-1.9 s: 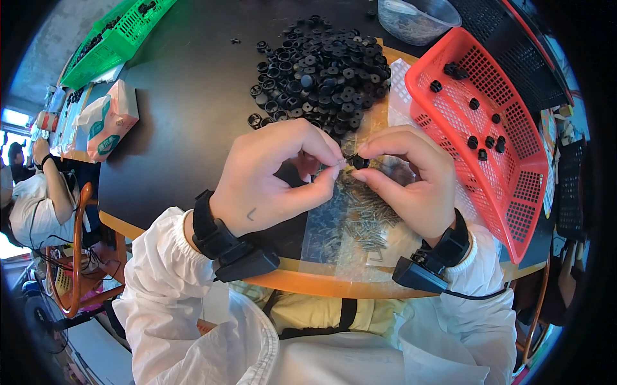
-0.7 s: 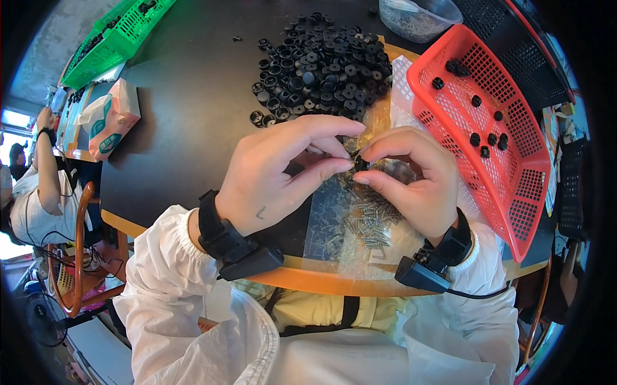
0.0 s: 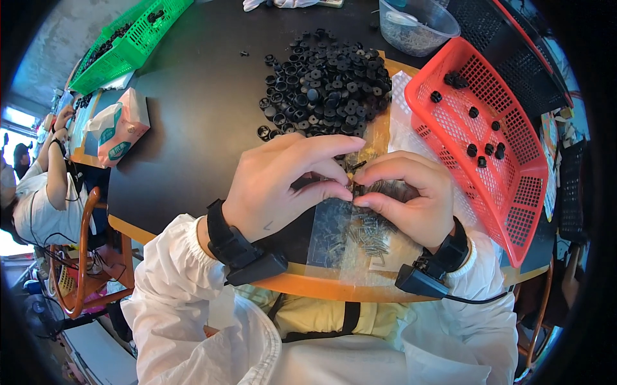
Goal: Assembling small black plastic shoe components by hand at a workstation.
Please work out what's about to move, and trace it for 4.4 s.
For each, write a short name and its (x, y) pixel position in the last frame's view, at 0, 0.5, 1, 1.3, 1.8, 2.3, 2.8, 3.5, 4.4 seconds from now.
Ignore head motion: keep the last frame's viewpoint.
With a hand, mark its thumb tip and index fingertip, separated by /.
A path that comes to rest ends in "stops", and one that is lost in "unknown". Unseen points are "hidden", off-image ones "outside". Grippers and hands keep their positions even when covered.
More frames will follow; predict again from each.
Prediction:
black plastic wheel cap: (359, 190) (370, 168) (364, 165) (353, 178) (352, 181) (351, 184) (351, 187) (354, 188) (355, 192)
black plastic wheel cap: hidden (310, 153) (324, 149) (345, 176) (345, 177) (344, 182) (345, 184) stops
left hand: (343, 197)/(355, 138) (305, 162)/(304, 135) (323, 169)/(323, 137) (340, 195)/(343, 158) (341, 196)/(338, 163) (340, 197)/(337, 169) (343, 197)/(344, 168) (341, 202)/(342, 170) (342, 204)/(343, 173)
right hand: (360, 205)/(362, 181) (374, 181)/(377, 154) (368, 181)/(371, 154) (360, 191)/(364, 165) (360, 194)/(363, 169) (359, 195)/(362, 171) (361, 198)/(363, 177) (359, 203)/(365, 179) (357, 205)/(374, 187)

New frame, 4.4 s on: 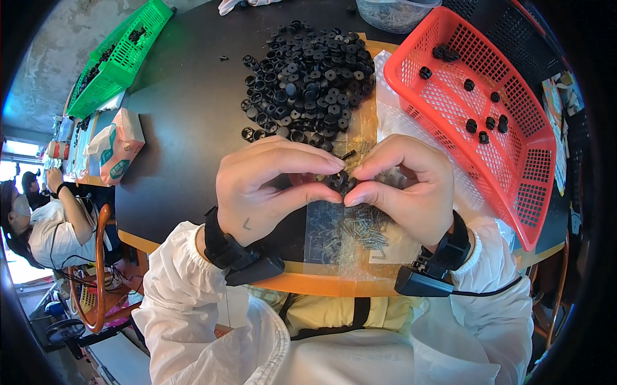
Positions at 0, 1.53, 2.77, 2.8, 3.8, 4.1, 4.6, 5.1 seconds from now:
black plastic wheel cap: (349, 184) (355, 194) (451, 64) stops
black plastic wheel cap: (336, 181) (345, 196) (451, 64) stops
black plastic wheel cap: hidden hidden hidden hidden (365, 147) (365, 155) (369, 155) (357, 168)
small metal pin: hidden hidden hidden hidden hidden hidden (345, 153) (346, 170)
left hand: (331, 198)/(327, 167) (338, 208)/(336, 172) (319, 179)/(325, 161) (321, 177)/(326, 160) (343, 195)/(351, 183) (344, 197)/(349, 185) (333, 160)/(335, 147) (340, 180)/(342, 138)
right hand: (346, 199)/(362, 178) (348, 212)/(335, 183) (365, 147)/(355, 121) (364, 146)/(355, 121) (368, 163)/(366, 126) (368, 169)/(369, 137) (369, 171)/(371, 141) (364, 182)/(355, 154)

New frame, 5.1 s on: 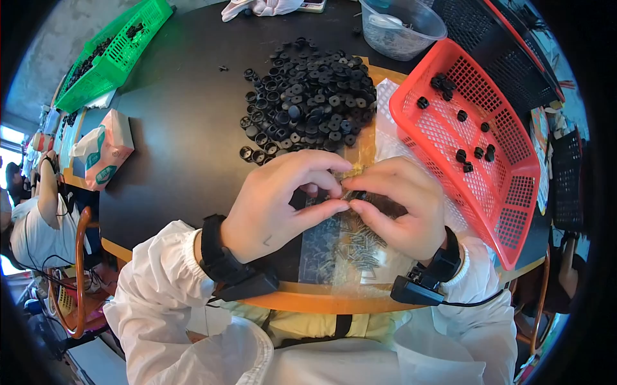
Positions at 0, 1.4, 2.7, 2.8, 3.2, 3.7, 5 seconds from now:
black plastic wheel cap: (356, 194) (351, 205) (360, 185) (360, 188) (350, 196) (348, 201) (352, 213)
black plastic wheel cap: hidden hidden (327, 166) (328, 174) (336, 194) (338, 200) (343, 213)
small metal pin: (345, 196) hidden (349, 183) (350, 185) hidden hidden hidden
left hand: (338, 205)/(345, 166) (332, 211)/(339, 198) (315, 185)/(321, 155) (321, 189)/(323, 151) (330, 205)/(342, 156) (329, 206)/(354, 166) (336, 220)/(352, 172)
right hand: (360, 207)/(356, 182) (352, 218)/(351, 193) (357, 204)/(364, 178) (357, 204)/(364, 179) (350, 211)/(356, 187) (348, 215)/(355, 189) (348, 233)/(360, 201)

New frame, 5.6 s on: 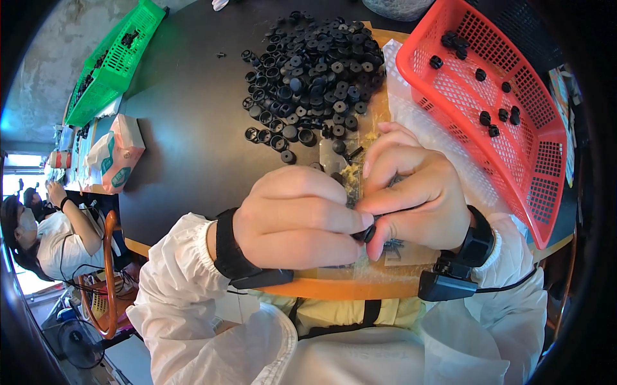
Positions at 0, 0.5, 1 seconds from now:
black plastic wheel cap: (367, 232) (384, 191) (449, 76)
black plastic wheel cap: (361, 234) (381, 190) (449, 76)
left hand: (346, 245)/(346, 246) (338, 216)/(341, 232) (309, 152)/(324, 142)
right hand: (367, 256)/(361, 223) (387, 198)/(389, 157) (412, 159)/(384, 129)

